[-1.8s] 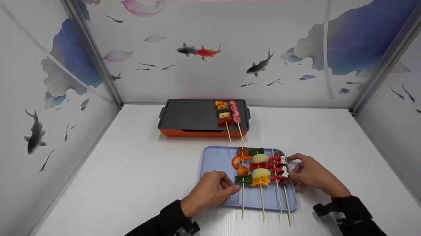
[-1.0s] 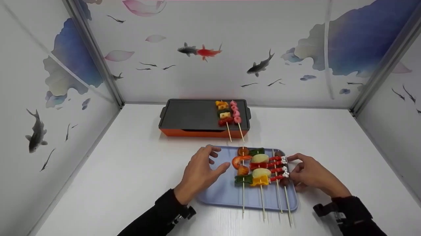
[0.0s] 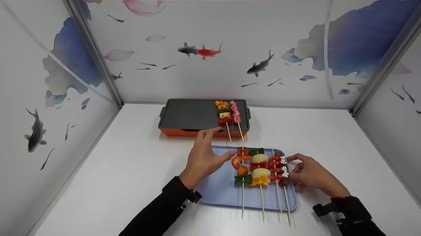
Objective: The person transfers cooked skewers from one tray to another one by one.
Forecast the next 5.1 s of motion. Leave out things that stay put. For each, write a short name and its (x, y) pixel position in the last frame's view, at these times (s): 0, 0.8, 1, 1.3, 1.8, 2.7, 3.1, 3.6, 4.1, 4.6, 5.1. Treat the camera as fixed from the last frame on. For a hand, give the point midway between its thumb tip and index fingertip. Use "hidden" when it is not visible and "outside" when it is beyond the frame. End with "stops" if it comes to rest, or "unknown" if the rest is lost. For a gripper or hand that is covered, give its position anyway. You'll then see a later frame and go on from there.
left hand: (230, 141) (230, 130) (231, 130) (232, 129) (230, 131) (233, 137) (232, 137) (231, 137) (230, 138) (228, 138) (226, 138)

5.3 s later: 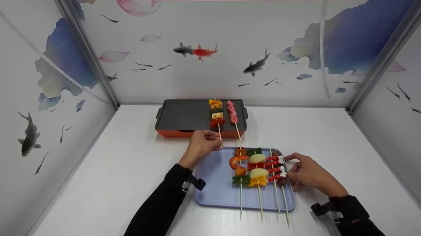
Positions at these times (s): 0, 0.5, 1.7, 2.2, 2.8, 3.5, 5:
skewer with yellow, green and red peppers and tofu cubes: (218, 122) (215, 123) (214, 134) (213, 142) (214, 154) (220, 170) (224, 177)
left hand: (224, 139) (221, 141) (218, 157) (215, 165) (216, 178) (220, 194) (226, 200)

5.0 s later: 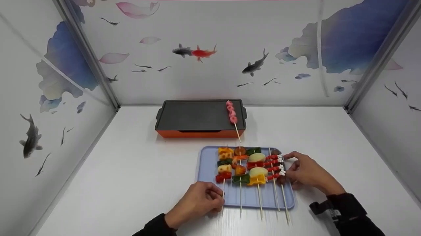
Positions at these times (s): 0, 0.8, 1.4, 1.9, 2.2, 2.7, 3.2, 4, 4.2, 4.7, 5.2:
left hand: (226, 199) (225, 192) (225, 178) (228, 159) (231, 151) (234, 140) (237, 133) (241, 136) stops

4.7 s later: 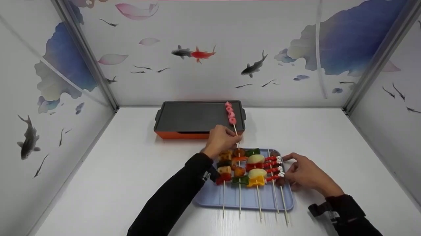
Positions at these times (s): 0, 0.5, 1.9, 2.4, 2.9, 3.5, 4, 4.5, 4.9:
skewer with four pink balls: (232, 121) (231, 122) (228, 125) (225, 125) (222, 131) (214, 139) (210, 148) (211, 158) (209, 165)
left hand: (242, 139) (240, 139) (234, 145) (230, 147) (226, 154) (218, 163) (214, 174) (214, 184) (212, 189)

